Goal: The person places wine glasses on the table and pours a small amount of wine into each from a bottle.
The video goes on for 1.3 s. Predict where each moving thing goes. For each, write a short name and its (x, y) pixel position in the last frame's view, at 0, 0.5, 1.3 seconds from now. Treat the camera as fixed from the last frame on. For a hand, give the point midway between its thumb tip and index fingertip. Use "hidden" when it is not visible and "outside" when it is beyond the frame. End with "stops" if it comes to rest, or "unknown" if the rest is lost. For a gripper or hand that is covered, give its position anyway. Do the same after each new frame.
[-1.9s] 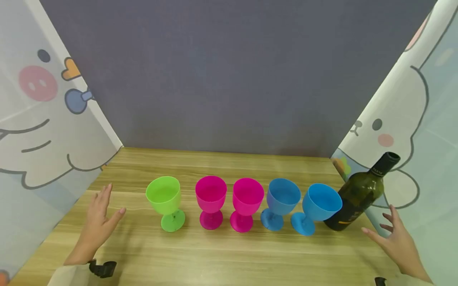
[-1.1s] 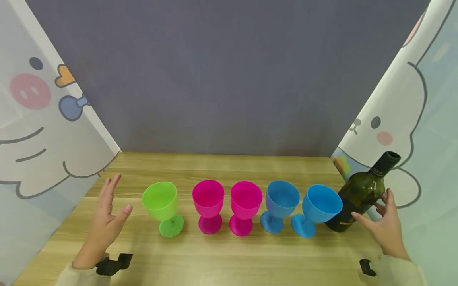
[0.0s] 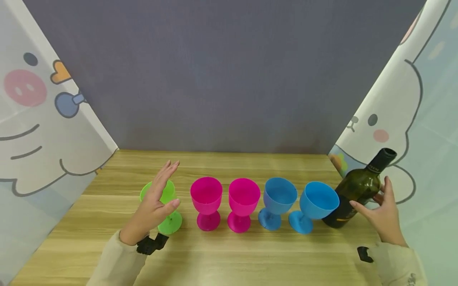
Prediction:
left hand: (176, 184) (202, 183) (263, 183)
right hand: (376, 190) (369, 186) (367, 186)

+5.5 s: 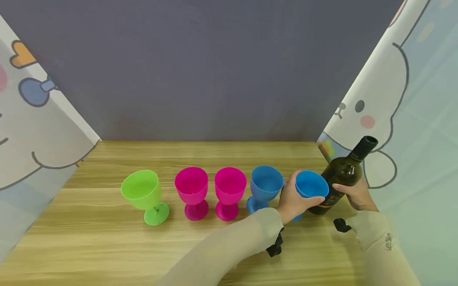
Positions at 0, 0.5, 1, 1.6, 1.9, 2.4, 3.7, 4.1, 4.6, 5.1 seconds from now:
dark green wine bottle: (342, 175) (344, 177) (358, 176) (366, 174) (370, 175) (381, 181) (390, 187) stops
right hand: (340, 175) (348, 175) (363, 172) (372, 173) (376, 174) (382, 181) (379, 187) (378, 188) (377, 190) (377, 194)

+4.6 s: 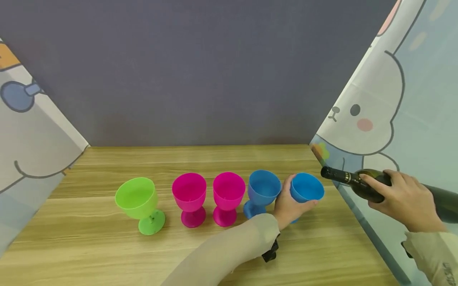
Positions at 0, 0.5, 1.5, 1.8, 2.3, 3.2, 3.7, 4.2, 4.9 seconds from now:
dark green wine bottle: (386, 189) (386, 190) (396, 196) (398, 198) (390, 196) (388, 194) (386, 193) stops

